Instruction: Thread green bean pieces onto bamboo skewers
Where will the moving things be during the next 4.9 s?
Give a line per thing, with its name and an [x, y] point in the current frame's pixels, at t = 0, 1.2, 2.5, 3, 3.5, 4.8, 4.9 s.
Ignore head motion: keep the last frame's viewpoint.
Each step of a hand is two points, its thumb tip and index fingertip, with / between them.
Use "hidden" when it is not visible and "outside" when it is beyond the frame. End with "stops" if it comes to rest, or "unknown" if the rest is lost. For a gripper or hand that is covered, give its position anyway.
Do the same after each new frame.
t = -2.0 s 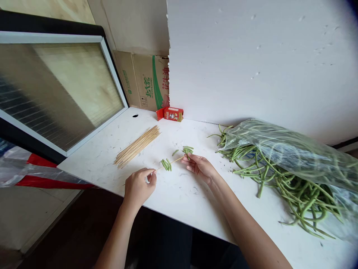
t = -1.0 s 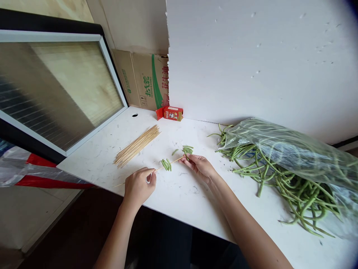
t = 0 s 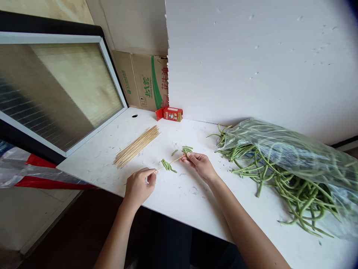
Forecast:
bamboo skewer with green bean pieces: [159, 169] [161, 168] [161, 168] [168, 166] [165, 163] [162, 169] [162, 170]
green bean piece: [186, 154] [186, 154] [185, 154] [178, 161] [176, 156] hidden hidden
green bean piece: [175, 152] [175, 152] [175, 152] hidden hidden [197, 154] [198, 155]
left hand: [154, 173]/[158, 174] [157, 172]/[161, 172] [158, 172]/[161, 172] [165, 170]/[168, 170] [162, 167]/[165, 167] [158, 174]/[161, 171] [158, 176]/[161, 172]
right hand: [188, 153]/[184, 157] [189, 152]/[186, 154] [187, 153]/[184, 154] [180, 159]/[178, 162] [193, 150]/[183, 155] [199, 157]/[195, 154] [200, 157]/[196, 155]

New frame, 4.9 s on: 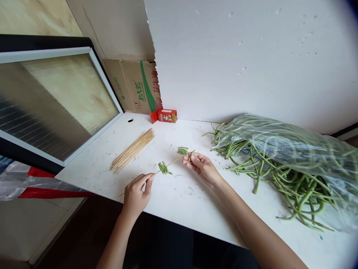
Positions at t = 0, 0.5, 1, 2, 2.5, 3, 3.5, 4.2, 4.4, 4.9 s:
bamboo skewer with green bean pieces: [156, 173] [157, 176] [156, 177] [154, 177] [153, 178] [154, 179] [157, 179] [163, 178] stops
green bean piece: [190, 155] [187, 159] [187, 160] [185, 161] [184, 163] [183, 164] [184, 164] [178, 171] stops
left hand: [152, 179]/[155, 175] [152, 181]/[156, 177] [151, 182]/[156, 177] [147, 181]/[152, 178] [146, 182]/[152, 179] [148, 182]/[153, 180] [152, 183]/[156, 180] [157, 182]/[162, 179] [160, 181]/[165, 178] [160, 178]/[164, 177]
right hand: [192, 157]/[188, 156] [189, 160]/[185, 160] [189, 160]/[184, 161] [187, 163]/[183, 164] [185, 164]/[183, 166] [184, 166]/[182, 168] [185, 165]/[183, 167] [178, 171]/[177, 175] [178, 171]/[177, 173] [181, 167]/[177, 172]

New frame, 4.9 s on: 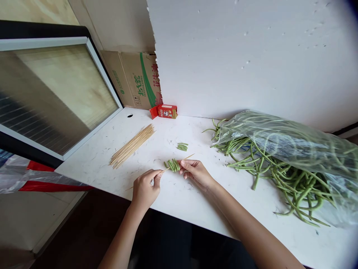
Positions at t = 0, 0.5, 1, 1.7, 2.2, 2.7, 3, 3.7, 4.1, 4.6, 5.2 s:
bamboo skewer with green bean pieces: [164, 171] [154, 168] [151, 167] [155, 168] [156, 169] [156, 170] [155, 171] stops
green bean piece: [177, 164] [165, 161] hidden hidden hidden hidden hidden hidden hidden hidden hidden
green bean piece: hidden hidden [185, 147] [182, 151] [182, 153] [182, 153] [182, 154] [181, 155] [180, 156] stops
left hand: [160, 173]/[164, 172] [150, 172]/[154, 171] [146, 171]/[150, 170] [150, 172]/[154, 171] [150, 173]/[155, 171] [149, 174]/[155, 172] [148, 174]/[154, 174] stops
right hand: [181, 162]/[177, 167] [184, 149]/[182, 149] [184, 150]/[184, 151] [184, 151]/[182, 153] [183, 151]/[181, 154] [184, 152]/[181, 154] [184, 153]/[182, 154] [183, 156]/[181, 158] [181, 158]/[181, 159] stops

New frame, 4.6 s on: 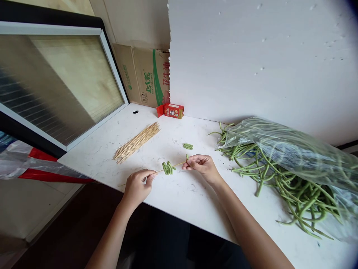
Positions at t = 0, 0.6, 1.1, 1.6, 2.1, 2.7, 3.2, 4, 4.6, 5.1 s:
bamboo skewer with green bean pieces: [158, 172] [159, 172] [158, 172] [165, 172] [165, 170] [155, 167] [150, 167] [154, 170] stops
green bean piece: [187, 158] [186, 159] [185, 159] [179, 165] [178, 163] [168, 158] hidden hidden hidden hidden
green bean piece: hidden hidden hidden hidden hidden [189, 147] [188, 147] [185, 151] [184, 154] [184, 155]
left hand: [154, 173]/[157, 175] [154, 174]/[158, 175] [152, 174]/[157, 174] [159, 173]/[164, 173] [160, 173]/[164, 172] [151, 170]/[155, 171] [145, 171]/[149, 172] [149, 173]/[154, 172] stops
right hand: [189, 161]/[187, 162] [188, 161]/[186, 163] [187, 161]/[185, 163] [180, 166]/[179, 166] [180, 165]/[178, 166] [189, 148]/[188, 147] [189, 148]/[189, 148] [188, 152]/[184, 153] [186, 154]/[182, 155] [185, 154]/[181, 155]

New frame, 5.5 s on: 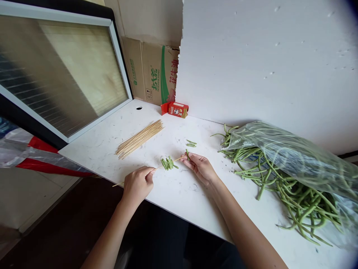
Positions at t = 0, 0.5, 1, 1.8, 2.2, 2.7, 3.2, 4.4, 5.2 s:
right hand: [189, 153]/[185, 155] [188, 154]/[184, 157] [188, 155]/[184, 157] [189, 155]/[183, 157] [189, 155]/[184, 157] [190, 155]/[185, 157] [190, 155]/[184, 158] [188, 156]/[186, 155] [185, 159]/[184, 160]

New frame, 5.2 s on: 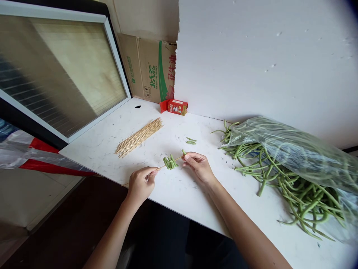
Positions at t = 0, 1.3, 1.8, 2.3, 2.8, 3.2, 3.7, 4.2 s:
bamboo skewer with green bean pieces: [160, 167] [159, 165] [154, 163] [156, 163] stops
green bean piece: [183, 154] [175, 155] [167, 153] hidden hidden hidden hidden hidden
green bean piece: [191, 143] [191, 143] [192, 143] [190, 144] [186, 146] [185, 147] [185, 147] [188, 145]
left hand: [156, 171]/[160, 170] [154, 169]/[158, 167] stops
right hand: [184, 157]/[183, 158] [188, 149]/[181, 153] [191, 143]/[192, 144] [191, 144]/[190, 147] [189, 148]/[186, 149] [189, 149]/[186, 149] [188, 148]/[185, 149] [191, 147]/[189, 148]

